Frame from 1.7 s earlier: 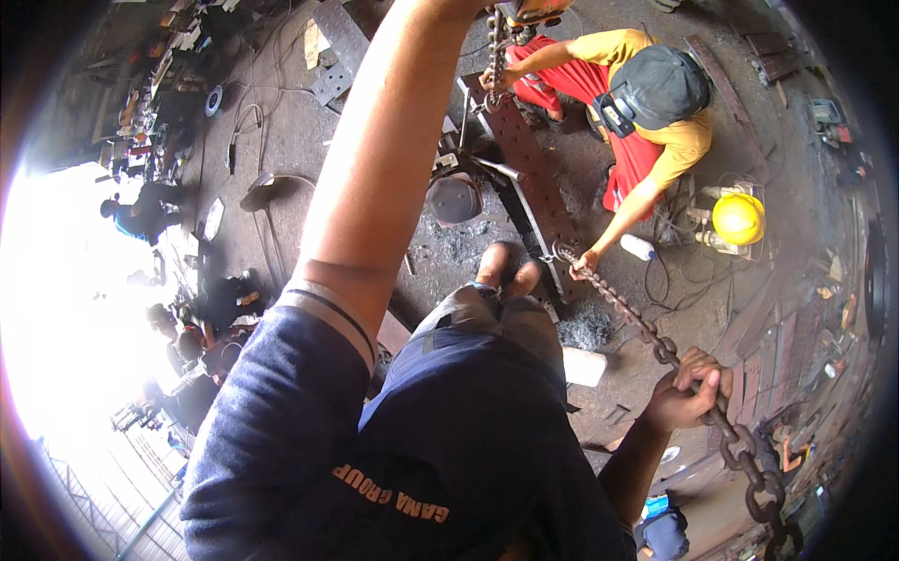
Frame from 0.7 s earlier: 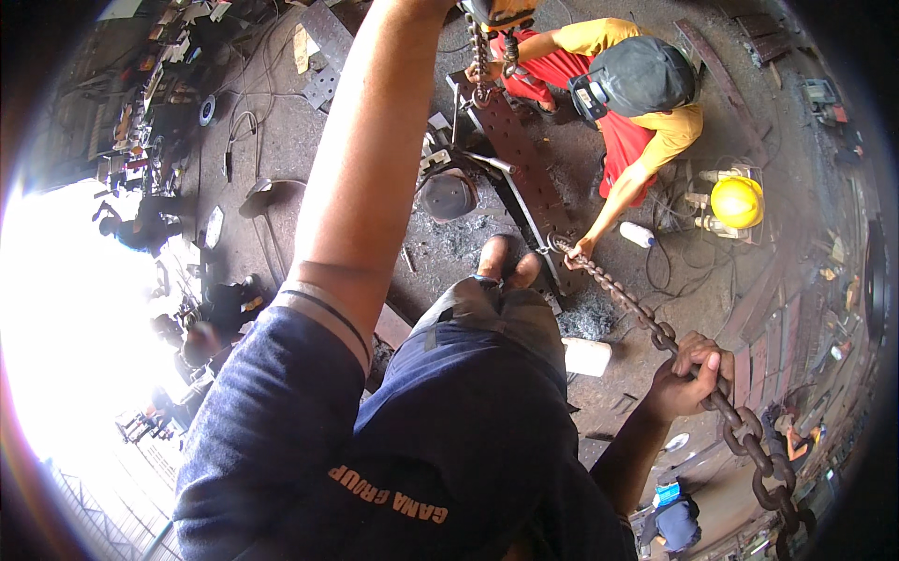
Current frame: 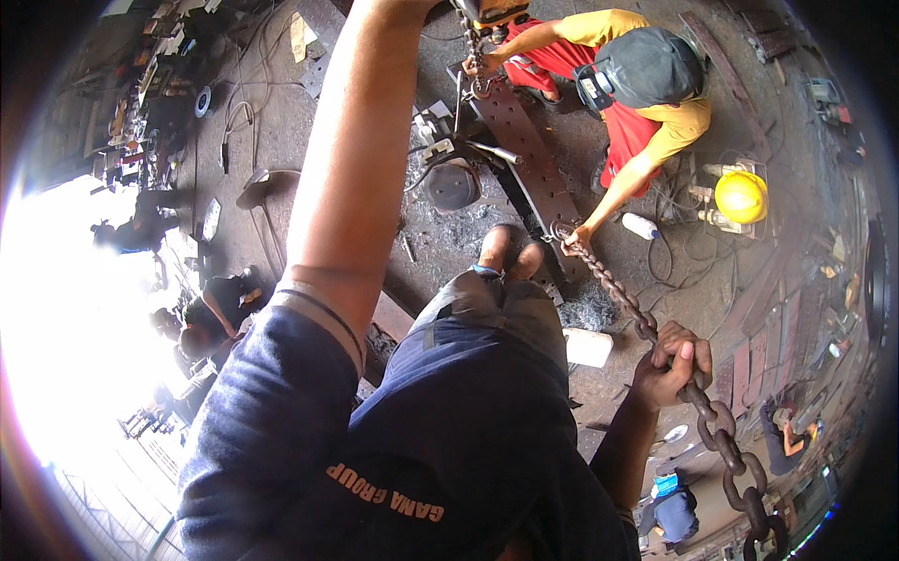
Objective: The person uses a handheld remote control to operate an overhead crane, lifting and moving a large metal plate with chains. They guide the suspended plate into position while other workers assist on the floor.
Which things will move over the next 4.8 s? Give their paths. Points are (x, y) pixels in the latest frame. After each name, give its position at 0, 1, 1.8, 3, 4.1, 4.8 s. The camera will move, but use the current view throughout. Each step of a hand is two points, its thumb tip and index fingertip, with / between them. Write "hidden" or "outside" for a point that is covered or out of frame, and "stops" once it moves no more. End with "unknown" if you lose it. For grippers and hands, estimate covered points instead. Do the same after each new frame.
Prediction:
orange crane remote control: (496, 10) (510, 26) (500, 28) (523, 40) (604, 91) (562, 24)
steel lifting chain with hook: (652, 337) (667, 318) (683, 293) (638, 409) (717, 381) (663, 360)
steel lifting chain with hook: (471, 42) (480, 57) (517, 61) (468, 161) (618, 24) outside
left hand: outside outside outside (548, 77)/(534, 26) (595, 139)/(581, 67) (580, 59)/(556, 15)
right hand: (684, 341)/(672, 354) (707, 318)/(693, 331) (732, 297)/(715, 310) (606, 360)/(598, 375) (662, 341)/(665, 338) (655, 335)/(645, 340)

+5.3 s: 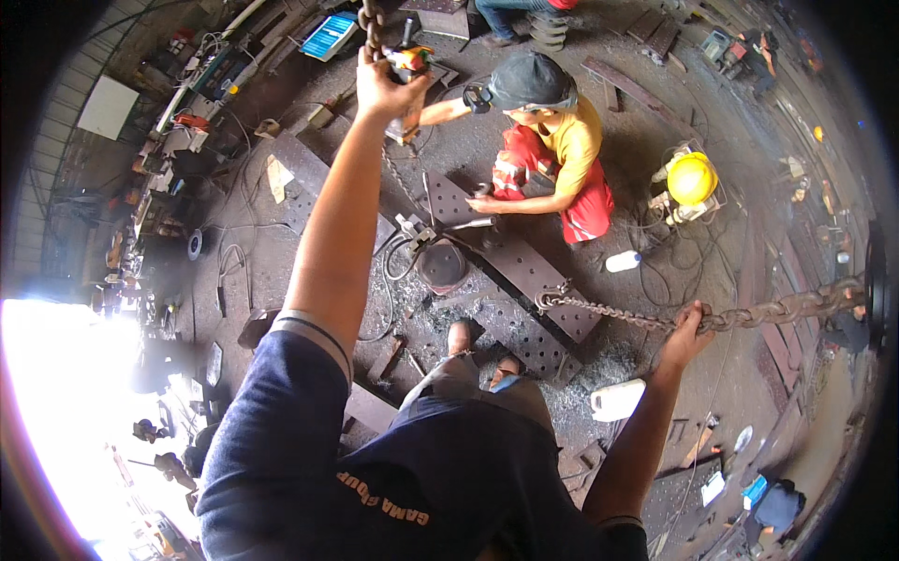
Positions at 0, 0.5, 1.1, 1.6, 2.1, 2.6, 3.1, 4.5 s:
orange crane remote control: (407, 77) (347, 88) (370, 84) (360, 93) (472, 200) (566, 391) (543, 454) outside
steel lifting chain with hook: (709, 323) (708, 311) (700, 332) (687, 417) (680, 442) (752, 417) (743, 398) (769, 385)
steel lifting chain with hook: (372, 42) (313, 47) (344, 36) (327, 46) (492, 111) (613, 310) (529, 379) outside
left hand: (432, 79)/(408, 64) (367, 79)/(347, 62) (384, 77)/(368, 43) (378, 85)/(357, 52) (482, 208)/(490, 158) (559, 406)/(594, 370) (552, 463)/(551, 411) outside/(536, 559)
right hand: (696, 304)/(694, 307) (748, 289)/(736, 298) (747, 313)/(740, 325) (744, 419)/(735, 431) (726, 444)/(723, 452) (741, 405)/(736, 409) (781, 382)/(773, 387) (782, 373)/(778, 374)

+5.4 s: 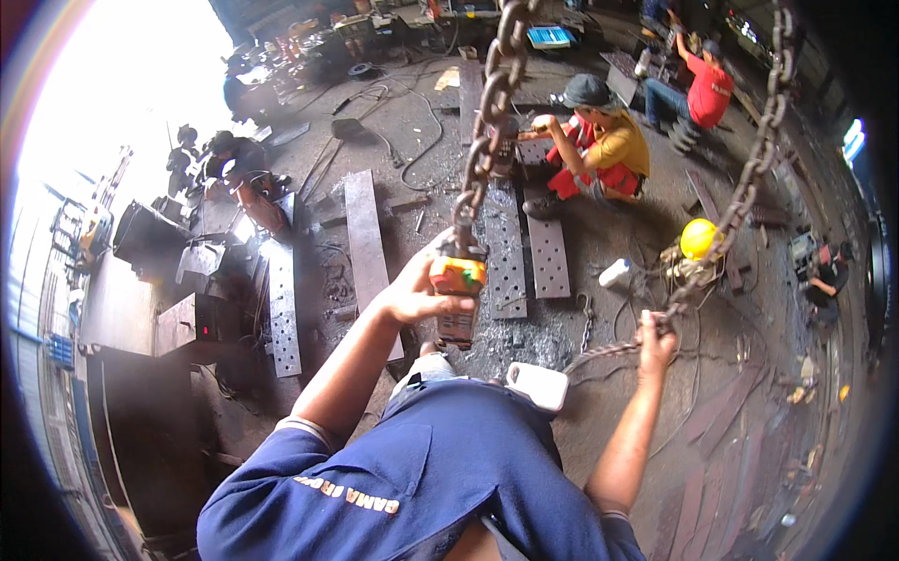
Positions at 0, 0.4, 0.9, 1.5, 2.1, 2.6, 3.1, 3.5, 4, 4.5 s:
orange crane remote control: (457, 295) (508, 319) (449, 320) (392, 303) (379, 292) (359, 292) (316, 336) (312, 347) (331, 336) (344, 318)
steel lifting chain with hook: (677, 306) (585, 209) (620, 203) (673, 184) (614, 138) (624, 139) (616, 165) (597, 209) (621, 350) (662, 442)
steel lifting chain with hook: (471, 189) (546, 197) (600, 192) (657, 172) (601, 132) (612, 133) (602, 162) (589, 198) (616, 339) (657, 436)
left hand: (466, 314)/(470, 243) (521, 331)/(531, 266) (445, 285)/(453, 289) (387, 274)/(399, 275) (377, 265)/(391, 266) (352, 267)/(360, 267) (322, 329)/(313, 326) (319, 344)/(308, 342) (341, 332)/(333, 323) (358, 318)/(354, 314)
right hand: (646, 315)/(646, 320) (523, 298)/(514, 284) (530, 289)/(531, 290) (582, 245)/(583, 253) (548, 191)/(548, 202) (576, 170)/(574, 183) (578, 169)/(581, 180) (569, 197)/(575, 203) (614, 329)/(619, 333) (648, 424)/(653, 427)

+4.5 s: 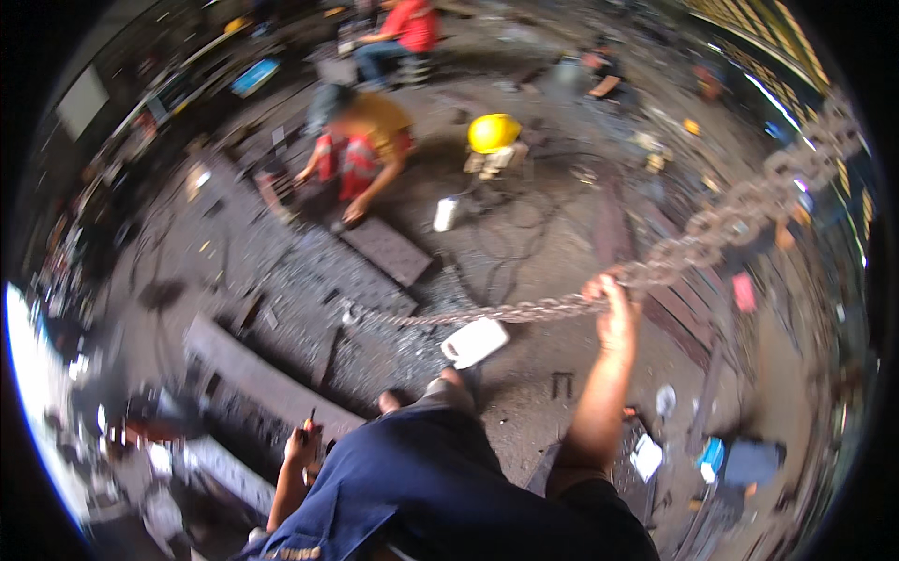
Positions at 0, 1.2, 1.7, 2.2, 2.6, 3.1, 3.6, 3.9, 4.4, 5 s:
orange crane remote control: (310, 446) (329, 453) (353, 444) (376, 441) (368, 422) (339, 408) (351, 379) (371, 381) (403, 426) (417, 407)
steel lifting chain with hook: (625, 280) (613, 281) (635, 327) (678, 382) (688, 361) (646, 362) (663, 404) (675, 423) (724, 421) (739, 401)
steel lifting chain with hook: (618, 280) (611, 290) (629, 335) (675, 392) (686, 375) (643, 371) (658, 420) (670, 438) (719, 426) (734, 405)
left hand: (319, 434)/(312, 435) (339, 447)/(324, 442) (362, 433)/(347, 429) (389, 435)/(369, 427) (383, 418)/(360, 402) (357, 409)/(341, 393) (364, 382)/(352, 366) (384, 385)/(371, 368) (417, 427)/(403, 412) (429, 406)/(420, 396)
right hand: (605, 280)/(609, 278) (648, 255)/(644, 252) (648, 320)/(648, 316) (731, 383)/(728, 375) (742, 363)/(738, 359) (726, 376)/(715, 356) (762, 417)/(752, 407) (758, 430)/(754, 418) (750, 406)/(750, 398) (754, 382)/(754, 383)

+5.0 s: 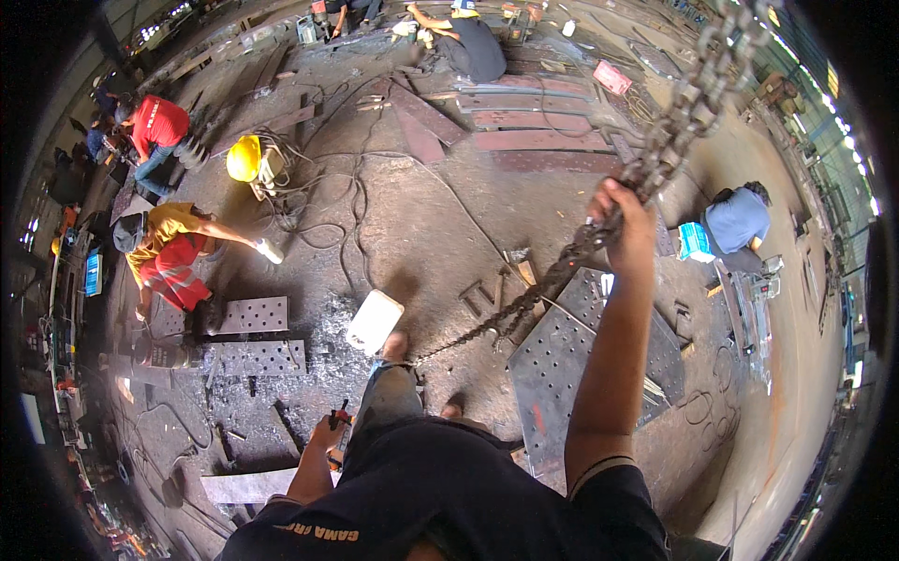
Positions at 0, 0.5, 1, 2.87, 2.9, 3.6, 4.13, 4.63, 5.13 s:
orange crane remote control: (339, 432) (306, 335) (336, 302) (468, 147) (469, 146) (551, 93) (578, 74) (597, 79) (625, 88)
steel lifting chain with hook: (604, 224) (611, 190) (650, 159) (702, 110) (701, 108) (697, 75) (710, 77) (733, 95) (747, 106)
steel lifting chain with hook: (597, 236) (606, 201) (646, 169) (699, 112) (699, 110) (696, 76) (709, 78) (732, 96) (746, 107)
left hand: (345, 425)/(336, 421) (312, 336)/(303, 331) (344, 306)/(333, 300) (479, 150)/(474, 149) (480, 148)/(475, 148) (560, 94)/(551, 94) (584, 76)/(579, 75) (604, 81)/(599, 81) (631, 91)/(624, 91)
right hand: (607, 184)/(610, 182) (647, 144)/(647, 155) (649, 147)/(644, 148) (713, 99)/(711, 101) (713, 98)/(711, 100) (711, 71)/(711, 75) (725, 74)/(724, 76) (746, 91)/(746, 93) (759, 104)/(759, 105)

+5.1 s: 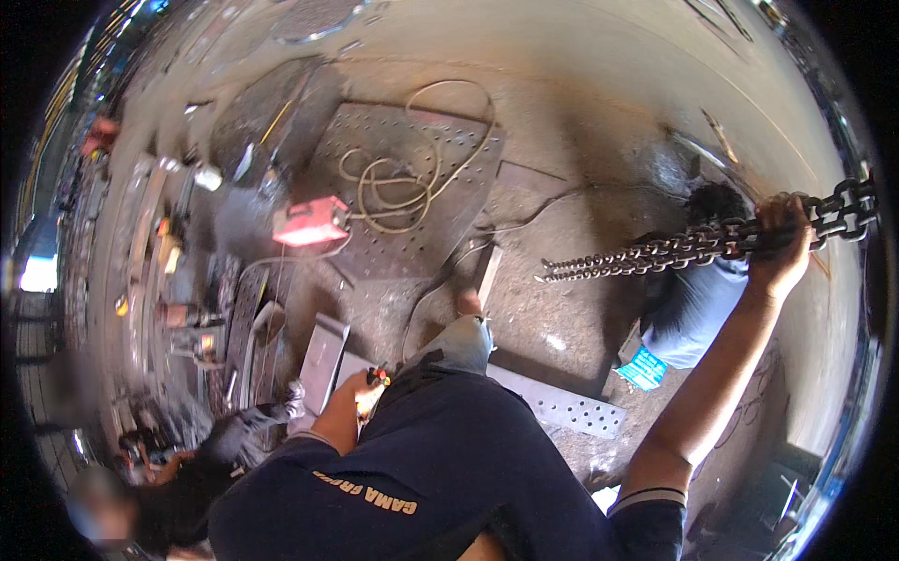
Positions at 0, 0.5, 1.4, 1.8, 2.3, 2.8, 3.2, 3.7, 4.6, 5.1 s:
orange crane remote control: (372, 390) (445, 133) (474, 81) (553, 15) (607, 12) (657, 14) (693, 25) (712, 44) (718, 53) (708, 52)
steel lifting chain with hook: (730, 236) (726, 84) (728, 36) (748, 47) (759, 38) (745, 44) (742, 40) (748, 13) (731, 1) (738, 9)
steel lifting chain with hook: (728, 248) (724, 91) (725, 38) (744, 48) (758, 37) (742, 43) (738, 38) (743, 10) outside (733, 6)
left hand: (384, 381)/(373, 376) (455, 124)/(442, 110) (487, 78)/(485, 82) (561, 15)/(556, 12) (555, 37)/(546, 39) (659, 11)/(662, 17) (695, 21)/(699, 31) (713, 41)/(714, 49) (720, 52)/(722, 58) (711, 50)/(715, 59)
right hand: (793, 203)/(788, 206) (748, 61)/(749, 66) (751, 31)/(750, 34) (762, 44)/(759, 47) (752, 30)/(756, 42) (765, 44)/(768, 50) (748, 33)/(761, 46) (736, 7)/(741, 17) outside/(728, 7) (731, 7)/(735, 18)

